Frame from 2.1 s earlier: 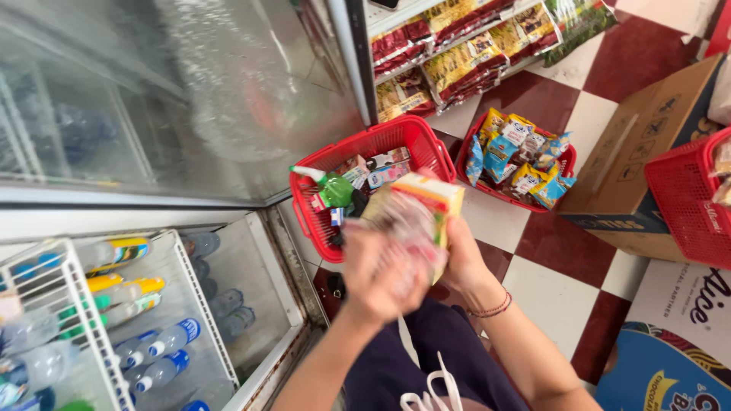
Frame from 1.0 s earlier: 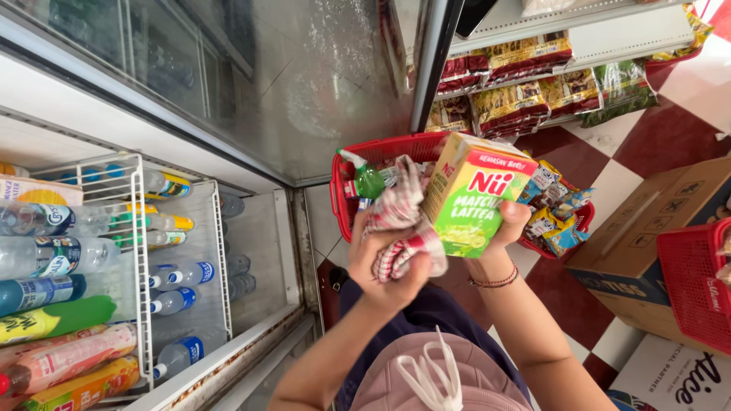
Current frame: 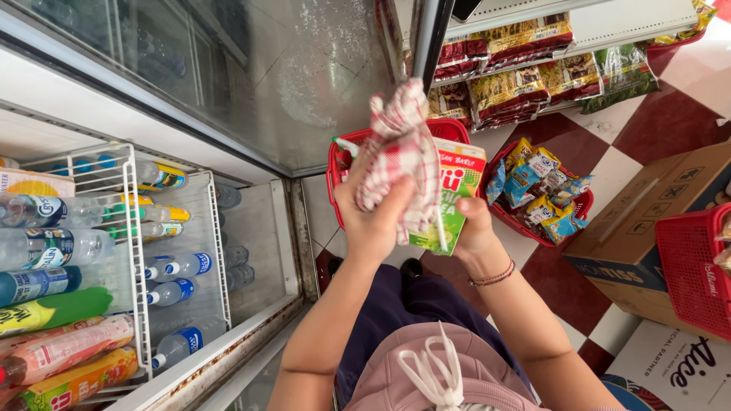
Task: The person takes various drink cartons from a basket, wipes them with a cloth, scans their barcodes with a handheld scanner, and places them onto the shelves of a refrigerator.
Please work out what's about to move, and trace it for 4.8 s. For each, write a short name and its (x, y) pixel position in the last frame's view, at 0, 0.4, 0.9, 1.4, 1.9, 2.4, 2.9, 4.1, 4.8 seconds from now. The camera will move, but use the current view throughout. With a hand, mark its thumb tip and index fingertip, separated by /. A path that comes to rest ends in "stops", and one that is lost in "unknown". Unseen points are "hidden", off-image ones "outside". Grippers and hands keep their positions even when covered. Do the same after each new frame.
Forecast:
green Nu matcha latte carton: (449, 196) (470, 169) (490, 153) (484, 179) (465, 172) (462, 167) (447, 160) (185, 228) outside
red and white checkered cloth: (400, 160) (406, 187) (423, 173) (437, 162) (446, 157) (446, 157) hidden hidden hidden
black handheld barcode scanner: (378, 193) (378, 193) (378, 193) (378, 193) (392, 182) (401, 190) (412, 223) (113, 343) outside
left hand: (415, 183)/(405, 146) (454, 238)/(413, 180) (436, 204)/(426, 179) (449, 191)/(431, 174) (386, 211)/(384, 185) (407, 218)/(398, 209) (421, 259)/(413, 240) (212, 324)/(202, 326) outside
right hand: (459, 204)/(418, 166) (481, 188)/(461, 123) (455, 171)/(494, 134) (477, 177)/(490, 175) (459, 172)/(468, 163) (450, 170)/(467, 154) (436, 163)/(454, 137) (205, 243)/(188, 198) outside

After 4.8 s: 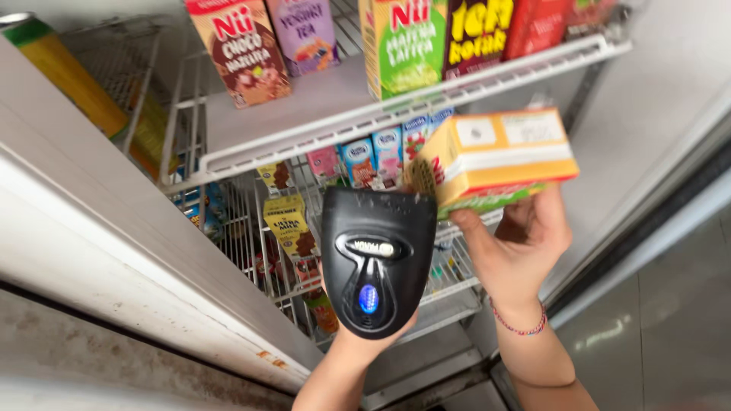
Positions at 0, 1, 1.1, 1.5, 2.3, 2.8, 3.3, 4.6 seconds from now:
green Nu matcha latte carton: (493, 162) (427, 101) (426, 105) (419, 101) (403, 101) (413, 102) (425, 103) hidden
black handheld barcode scanner: (376, 260) (356, 170) (354, 173) (357, 169) (362, 176) (379, 179) (394, 206) outside
left hand: (415, 274)/(399, 249) (395, 200)/(388, 181) (394, 205)/(384, 186) (395, 207)/(383, 178) (398, 210)/(389, 185) (403, 215)/(395, 197) (420, 231)/(408, 195) outside
right hand: (454, 206)/(511, 156) (416, 143)/(455, 102) (416, 143)/(453, 99) (416, 142)/(454, 101) (424, 145)/(450, 105) (428, 157)/(455, 110) (443, 160)/(476, 124) outside

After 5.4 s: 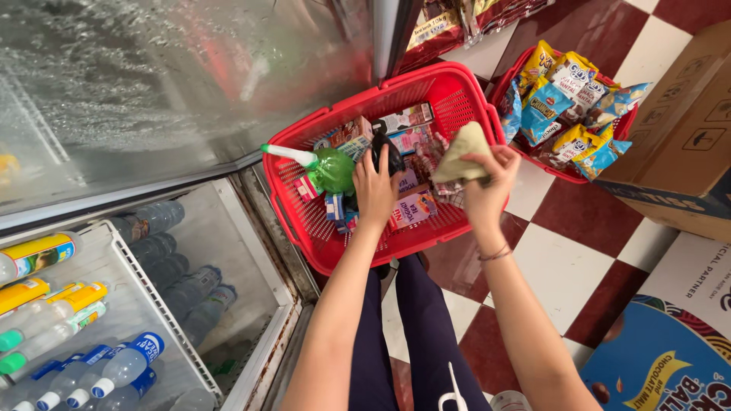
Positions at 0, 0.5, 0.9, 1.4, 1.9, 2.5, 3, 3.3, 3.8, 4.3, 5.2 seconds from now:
black handheld barcode scanner: (385, 154) (357, 180) stops
olive green cloth: (463, 156) (339, 203) (306, 202) (298, 212) (286, 289) outside hidden outside outside hidden outside
blue and brown chocolate milk carton: (351, 137) (351, 137) (344, 136) (356, 146) (344, 329) (395, 361) outside outside outside outside outside
left hand: (400, 172)/(384, 143) (349, 205)/(337, 191) (297, 212)/(289, 201) (302, 216)/(285, 208) (342, 297)/(274, 259) outside unknown
right hand: (466, 174)/(468, 157) (380, 170)/(377, 136) (351, 150)/(363, 119) (355, 162)/(373, 130) (361, 392)/(382, 329) (464, 400)/(405, 301) outside outside/(438, 351) outside/(338, 393) outside/(273, 396) unknown

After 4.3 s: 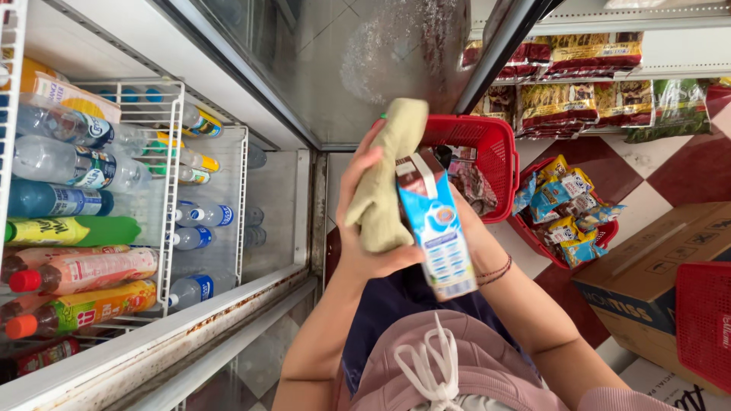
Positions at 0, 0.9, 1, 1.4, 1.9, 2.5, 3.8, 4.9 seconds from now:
red and white checkered cloth: (472, 185) (472, 185) (472, 185) (472, 185) (472, 185) (472, 185) (472, 185) (559, 188)
olive green cloth: (385, 180) (384, 258) (366, 249) (427, 198) (386, 228) (345, 236) (434, 186) (421, 173)
blue and brown chocolate milk carton: (436, 226) (463, 170) (449, 174) (412, 158) (459, 158) (441, 184) (535, 220) (528, 233)
left hand: (408, 251)/(370, 166) (410, 290)/(405, 259) (397, 273)/(386, 239) (458, 245)/(453, 202) (430, 257)/(386, 198) (379, 247)/(334, 206) (433, 193)/(443, 173) (548, 223)/(553, 197)
right hand: (432, 182)/(412, 169) (474, 179)/(441, 115) (455, 190)/(429, 127) (439, 167)/(407, 139) (500, 145)/(463, 112) (406, 187)/(458, 160) (539, 242)/(519, 211) (527, 231)/(516, 212)

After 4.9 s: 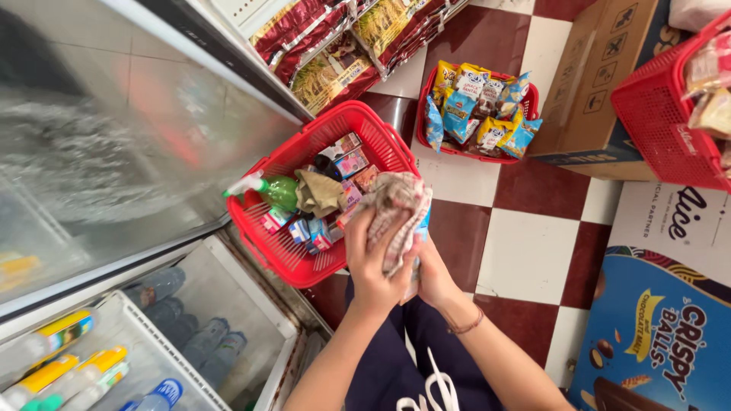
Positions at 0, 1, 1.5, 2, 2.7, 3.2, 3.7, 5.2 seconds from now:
red and white checkered cloth: (394, 217) outside outside outside outside (295, 348) (344, 187) (359, 171)
black handheld barcode scanner: (326, 169) (326, 169) (326, 169) (326, 169) (326, 169) (326, 169) (326, 169) (313, 177)
blue and brown chocolate milk carton: (418, 242) (376, 326) (372, 339) (282, 271) (335, 284) (384, 263) (401, 168) (392, 159)
left hand: (419, 242)/(402, 214) (311, 399)/(265, 368) outside (330, 402)/(312, 406) (318, 405)/(284, 402) (350, 306)/(313, 280) (371, 189)/(339, 181) (329, 193)/(316, 171)
right hand: (418, 238)/(401, 211) (370, 334)/(345, 276) (394, 357)/(321, 280) (357, 273)/(272, 239) (358, 303)/(279, 238) (331, 320)/(337, 235) (384, 171)/(418, 136) (380, 159)/(392, 142)

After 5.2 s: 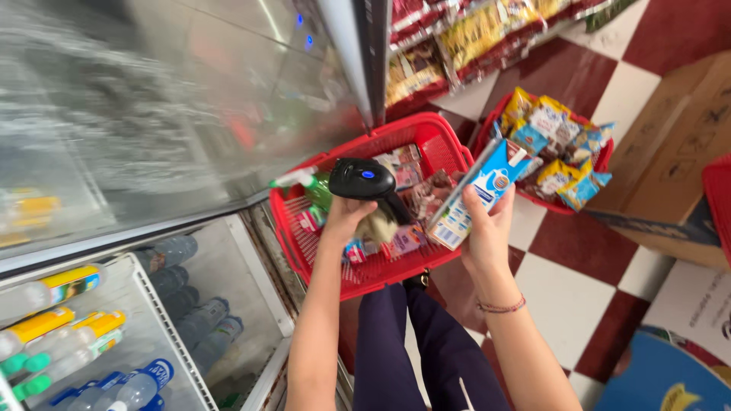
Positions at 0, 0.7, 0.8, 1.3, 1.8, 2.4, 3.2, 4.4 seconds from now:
black handheld barcode scanner: (365, 184) outside outside outside outside outside outside outside
blue and brown chocolate milk carton: (480, 191) (405, 300) (388, 327) outside outside outside outside outside
left hand: (380, 206)/(370, 177) outside outside outside outside outside outside outside
right hand: (466, 188)/(482, 169) (389, 299)/(408, 266) (369, 328)/(386, 291) outside outside outside outside outside

